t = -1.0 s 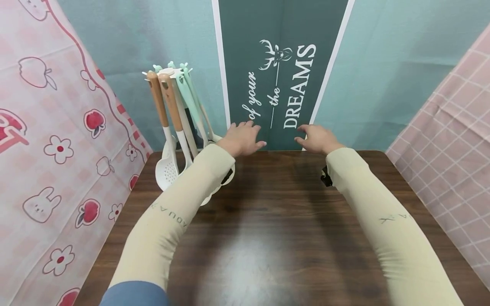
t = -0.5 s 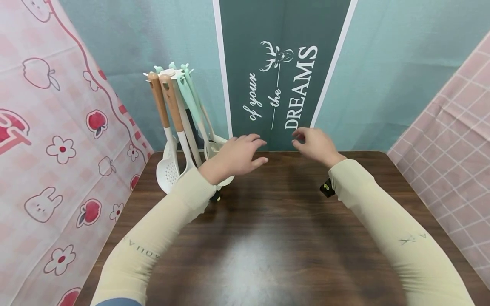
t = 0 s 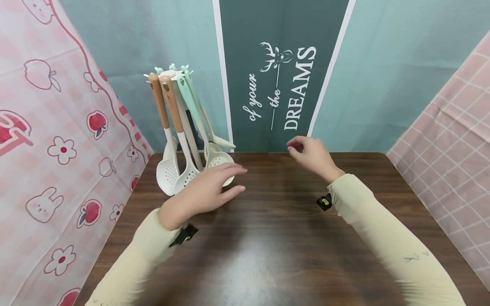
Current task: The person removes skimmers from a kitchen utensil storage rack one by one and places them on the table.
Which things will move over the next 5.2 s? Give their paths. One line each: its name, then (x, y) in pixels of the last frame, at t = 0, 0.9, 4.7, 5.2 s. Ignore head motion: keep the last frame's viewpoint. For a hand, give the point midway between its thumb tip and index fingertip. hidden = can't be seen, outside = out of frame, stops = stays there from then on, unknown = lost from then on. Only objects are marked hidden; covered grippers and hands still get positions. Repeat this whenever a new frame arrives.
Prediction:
left hand: (249, 182) (169, 212) unknown
right hand: (294, 148) (255, 156) (211, 151) (211, 152)

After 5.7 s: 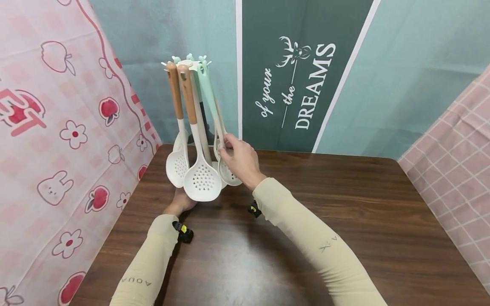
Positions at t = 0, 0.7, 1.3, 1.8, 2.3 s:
mint-handled cream skimmer: (219, 129) (225, 128) (246, 125) (276, 142) (303, 155)
right hand: (224, 145) (231, 145) (250, 144) (279, 159) (305, 170)

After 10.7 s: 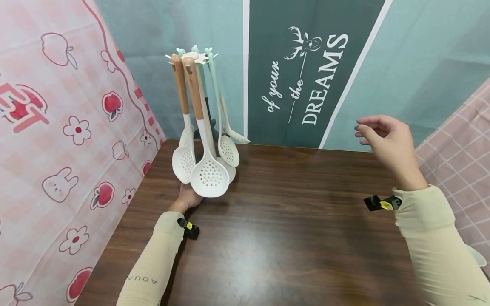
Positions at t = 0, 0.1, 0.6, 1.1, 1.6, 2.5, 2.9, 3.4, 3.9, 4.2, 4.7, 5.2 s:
right hand: (365, 124) (362, 122) (342, 120) (324, 118) (308, 119) (270, 116) (258, 116) (244, 114) (227, 111) (225, 111) (217, 114) (217, 118)

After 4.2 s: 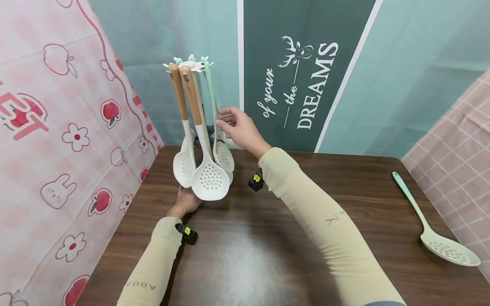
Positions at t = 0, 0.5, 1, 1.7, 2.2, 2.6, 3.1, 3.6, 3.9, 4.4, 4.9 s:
mint-handled cream skimmer: (215, 123) (214, 123) (214, 124) (217, 124) (220, 124) (220, 125) (222, 125) (222, 124) (223, 124) (224, 123) (230, 121)
right hand: (221, 117) (214, 119) (213, 123) (216, 123) (219, 123) (221, 123) (222, 124) (223, 121) (224, 120) (226, 118) (231, 117)

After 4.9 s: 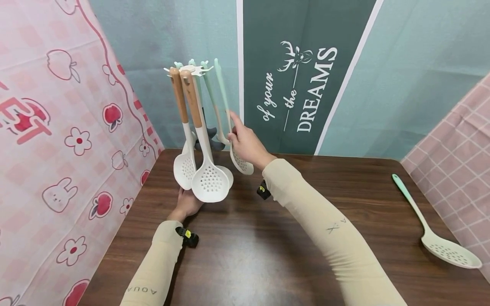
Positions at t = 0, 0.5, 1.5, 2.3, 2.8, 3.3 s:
mint-handled cream skimmer: (230, 124) (237, 130) (258, 145) (283, 158) (306, 174) (325, 184)
right hand: (231, 121) (239, 125) (261, 138) (286, 152) (310, 167) (330, 178)

